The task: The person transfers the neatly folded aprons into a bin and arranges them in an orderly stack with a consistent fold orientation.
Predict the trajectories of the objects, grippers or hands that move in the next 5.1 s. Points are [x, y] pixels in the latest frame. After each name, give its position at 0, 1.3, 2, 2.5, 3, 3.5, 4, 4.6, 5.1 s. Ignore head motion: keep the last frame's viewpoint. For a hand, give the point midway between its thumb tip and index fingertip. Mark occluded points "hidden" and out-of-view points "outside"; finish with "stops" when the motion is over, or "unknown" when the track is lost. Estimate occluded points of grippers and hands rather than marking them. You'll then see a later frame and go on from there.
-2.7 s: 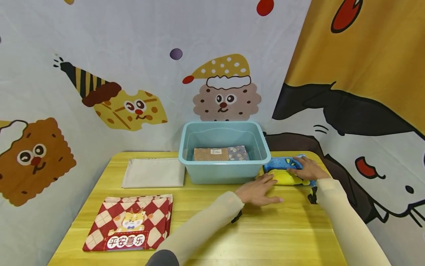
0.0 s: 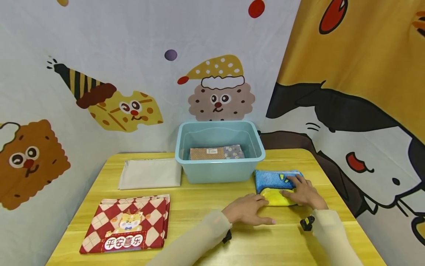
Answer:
blue and yellow folded cloth: [281, 187] [272, 199] [259, 200] [251, 201] [241, 203] [231, 205] [223, 207] stops
left hand: [275, 212] [261, 226] [244, 226] [235, 227] [224, 227] [212, 229] [202, 230] [201, 215] [196, 201]
right hand: [286, 185] [276, 195] [263, 197] [255, 197] [245, 198] [234, 200] [226, 202] [230, 203] [242, 192]

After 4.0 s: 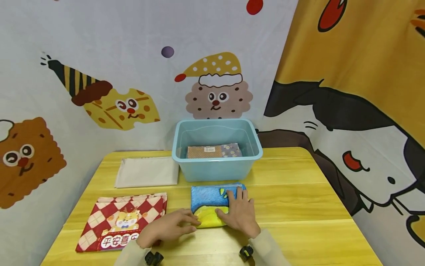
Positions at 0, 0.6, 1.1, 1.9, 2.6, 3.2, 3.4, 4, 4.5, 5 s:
left hand: [199, 228] [198, 213] [193, 200] [192, 203] [193, 204] [194, 204] [193, 202] [191, 201] [193, 197] [192, 193]
right hand: [223, 201] [228, 201] [239, 191] [244, 202] [245, 202] [242, 206] [243, 206] [239, 200] [243, 193] [244, 190]

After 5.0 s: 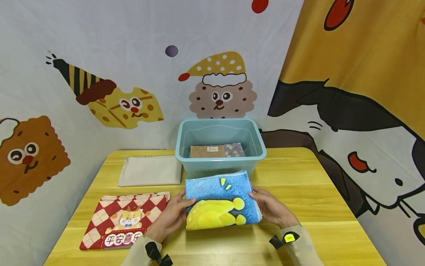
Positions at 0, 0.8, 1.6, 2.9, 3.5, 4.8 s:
blue and yellow folded cloth: [221, 199] [223, 190] [222, 159] [219, 134] [220, 150] [220, 150]
left hand: [195, 193] [191, 180] [189, 150] [193, 124] [189, 121] [180, 143]
right hand: [247, 191] [252, 179] [250, 152] [245, 127] [244, 129] [223, 147]

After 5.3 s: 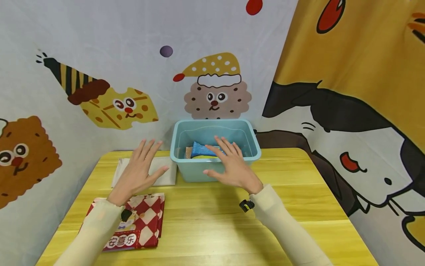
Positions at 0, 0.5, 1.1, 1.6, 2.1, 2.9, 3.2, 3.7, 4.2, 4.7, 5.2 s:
red checkered folded apron: [124, 221] [124, 221] [124, 221] [124, 221] [123, 221] [123, 222] [124, 222] [126, 221] [135, 220] [144, 217] [156, 216]
left hand: [164, 156] [149, 169] [133, 183] [125, 199] [122, 211] [123, 215] [123, 215] [126, 215] [135, 212] [145, 211] [155, 208]
right hand: [206, 159] [193, 170] [175, 188] [163, 201] [152, 218] [148, 229] [148, 229] [151, 229] [159, 227] [169, 225] [181, 223]

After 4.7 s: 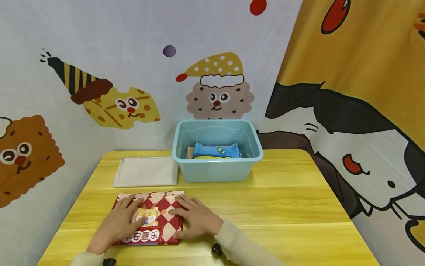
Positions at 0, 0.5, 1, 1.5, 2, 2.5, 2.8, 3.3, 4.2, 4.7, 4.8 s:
red checkered folded apron: [146, 217] [158, 216] [171, 213] [184, 210] [195, 209] [206, 209] [211, 210] stops
left hand: [146, 210] [157, 207] [169, 205] [182, 203] [193, 201] [202, 202] [208, 203] [209, 204] [186, 194] [181, 200] [182, 202]
right hand: [171, 225] [183, 223] [195, 220] [209, 219] [220, 216] [231, 217] [237, 217] [239, 215] [245, 197] [246, 204] [245, 203]

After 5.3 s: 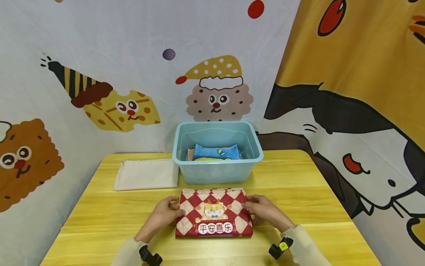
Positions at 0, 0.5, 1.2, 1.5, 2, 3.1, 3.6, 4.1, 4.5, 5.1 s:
red checkered folded apron: [214, 211] [213, 210] [212, 210] [212, 210] [214, 206] [218, 194] [219, 183] [216, 168] [216, 157] [215, 146]
left hand: [182, 207] [184, 208] [183, 208] [183, 206] [182, 198] [184, 186] [185, 175] [181, 161] [182, 151] [184, 140]
right hand: [246, 203] [245, 206] [241, 207] [242, 203] [246, 198] [253, 184] [255, 174] [253, 158] [252, 148] [250, 137]

